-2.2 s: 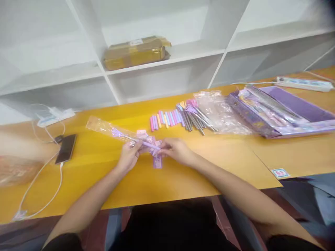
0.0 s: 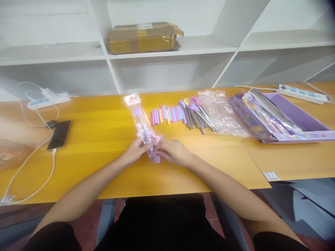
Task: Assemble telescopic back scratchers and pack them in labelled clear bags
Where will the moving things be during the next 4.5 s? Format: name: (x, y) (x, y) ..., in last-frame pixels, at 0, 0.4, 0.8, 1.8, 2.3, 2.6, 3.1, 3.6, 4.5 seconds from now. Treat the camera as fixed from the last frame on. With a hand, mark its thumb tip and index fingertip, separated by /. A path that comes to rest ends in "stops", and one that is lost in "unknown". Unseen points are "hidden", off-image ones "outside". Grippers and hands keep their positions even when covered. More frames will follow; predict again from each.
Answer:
purple back scratcher: (143, 128) (144, 128) (144, 130) (146, 126) (148, 126) (148, 128) (150, 130) (149, 130) (138, 165)
clear plastic bag: (142, 124) (142, 123) (141, 124) (144, 121) (145, 120) (146, 120) (147, 121) (147, 121) (137, 163)
left hand: (154, 143)/(155, 139) (157, 155)/(157, 138) (157, 153)/(157, 138) (156, 151)/(158, 143) (157, 155)/(158, 148) (157, 155)/(154, 155) (157, 154)/(158, 155) (155, 155)/(161, 153) (134, 124)/(134, 117)
right hand: (155, 152)/(157, 153) (156, 149)/(157, 150) (157, 148)/(158, 149) (155, 151)/(155, 153) (156, 151)/(158, 157) (156, 152)/(154, 159) (158, 150)/(160, 159) (157, 153)/(154, 161) (158, 146)/(155, 133)

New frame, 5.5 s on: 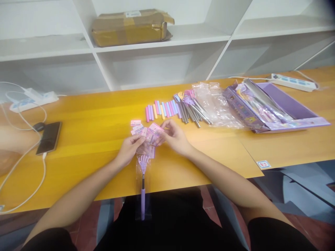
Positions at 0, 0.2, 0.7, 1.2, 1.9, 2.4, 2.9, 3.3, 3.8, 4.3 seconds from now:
purple back scratcher: (143, 185) (143, 183) (143, 186) (143, 186) (143, 187) (142, 188) (140, 188) (141, 187) (151, 173) (152, 173)
clear plastic bag: (143, 178) (143, 178) (143, 180) (143, 180) (143, 182) (142, 184) (140, 184) (141, 183) (151, 172) (152, 171)
pink label card: (156, 133) (155, 133) (148, 136) (147, 138) (146, 145) (146, 150) (145, 152) (145, 150) (150, 140) (150, 139)
left hand: (147, 137)/(146, 142) (146, 136)/(147, 140) (147, 138)/(145, 139) (144, 137)/(148, 138) (144, 135)/(147, 138) (144, 135)/(145, 139) (144, 135)/(142, 141) (141, 134)/(141, 141) (153, 147)/(150, 140) (152, 146)/(151, 140)
right hand: (157, 131)/(163, 130) (157, 131)/(165, 132) (153, 138)/(158, 137) (152, 141)/(151, 137) (152, 143)/(148, 142) (153, 146)/(146, 147) (152, 149)/(147, 149) (147, 145)/(148, 142) (156, 137)/(151, 137) (156, 141)/(151, 137)

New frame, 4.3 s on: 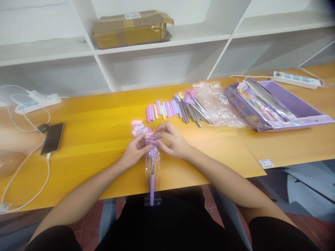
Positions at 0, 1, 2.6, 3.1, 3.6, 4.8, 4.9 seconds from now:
purple back scratcher: (153, 172) (157, 178) (153, 157) (272, 81) (251, 96) hidden hidden
clear plastic bag: (153, 171) (157, 176) (152, 156) (274, 77) (250, 95) hidden hidden
pink label card: (151, 139) (151, 141) (136, 127) (286, 37) (241, 86) (245, 83) (245, 83)
left hand: (153, 146)/(152, 140) (153, 143)/(152, 140) (135, 128)/(133, 131) (146, 139)/(150, 141) (149, 146)/(154, 145) (143, 114)/(141, 111) (144, 115)/(141, 112)
right hand: (157, 141)/(152, 137) (148, 143)/(152, 143) (148, 164)/(150, 157) (269, 90)/(268, 86) (244, 92)/(249, 91) (196, 108)/(196, 107) (197, 106)/(197, 105)

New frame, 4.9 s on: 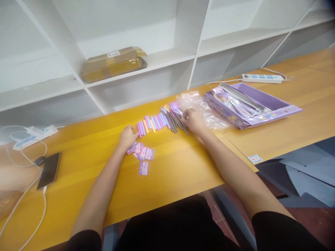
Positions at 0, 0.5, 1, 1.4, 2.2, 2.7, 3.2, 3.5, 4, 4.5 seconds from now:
pink handle grip: (139, 130) (140, 129) (139, 128) (137, 129) (134, 151) (137, 152) (138, 153) (139, 154) (131, 150) (126, 146)
telescopic rod with pink claw: hidden (182, 115) (184, 117) (186, 108) (170, 136) (167, 141) (166, 142) (166, 143) (162, 137) (155, 136)
left hand: (137, 132)/(134, 129) (144, 132)/(138, 128) (142, 134)/(138, 129) (140, 133)/(139, 132) (126, 151)/(132, 153) (129, 153)/(135, 156) (130, 153)/(135, 158) (132, 155)/(136, 157) (125, 150)/(128, 153) (120, 148)/(123, 150)
right hand: (182, 117)/(183, 116) (183, 116)/(184, 115) (182, 117)/(187, 121) (185, 111)/(186, 112) (165, 132)/(165, 135) (162, 137)/(163, 143) (161, 138)/(162, 142) (161, 139)/(162, 144) (163, 132)/(162, 135) (167, 131)/(166, 130)

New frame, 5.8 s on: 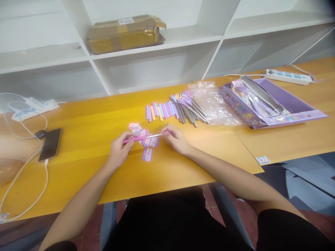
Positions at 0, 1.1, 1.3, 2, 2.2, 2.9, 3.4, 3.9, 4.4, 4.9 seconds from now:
pink handle grip: (134, 139) (134, 137) (138, 140) (127, 146) (124, 143) (74, 126) (82, 126) (82, 125) (81, 128) (83, 132)
telescopic rod with pink claw: (157, 135) (154, 136) (153, 138) (148, 144) (147, 143) (154, 112) stops
left hand: (133, 140)/(136, 138) (131, 138)/(133, 137) (137, 142)/(138, 140) (137, 146)/(139, 147) (136, 142)/(137, 146) (86, 126)/(87, 129) (94, 126)/(92, 127) (93, 126)/(92, 127) (91, 127)/(91, 130) (92, 129)/(92, 133)
right hand: (162, 132)/(162, 135) (160, 138)/(157, 136) (159, 139)/(156, 138) (154, 145)/(152, 143) (155, 142)/(151, 141) (207, 102)/(201, 104) (208, 104)/(202, 103) (204, 103)/(206, 99) (206, 105)/(201, 102) (205, 105)/(200, 103)

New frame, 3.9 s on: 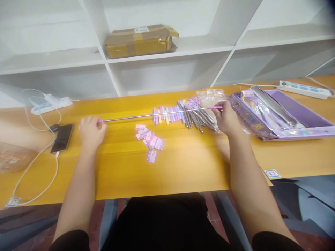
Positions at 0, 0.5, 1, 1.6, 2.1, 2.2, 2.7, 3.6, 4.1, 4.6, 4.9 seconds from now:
pink handle grip: (93, 122) (91, 124) (93, 128) (122, 138) (131, 139) stops
telescopic rod with pink claw: (162, 114) (161, 115) (161, 117) (152, 133) (150, 139) (151, 138) stops
left hand: (103, 124)/(102, 125) (101, 124)/(100, 127) (101, 127)/(101, 131) (128, 139)/(132, 140) (137, 139)/(139, 140) (141, 139)/(141, 140) (144, 137)/(143, 136) (142, 140)/(146, 137) (144, 140)/(146, 138) (144, 140)/(146, 138) (142, 137)/(143, 136)
right hand: (212, 109)/(214, 106) (214, 111)/(209, 109) (213, 112)/(208, 109) (169, 136)/(163, 133) (161, 140)/(155, 136) (162, 138)/(157, 135) (158, 135)/(156, 134) (158, 138)/(159, 138) (159, 137)/(160, 142) (158, 141)/(158, 140) (161, 138)/(158, 137)

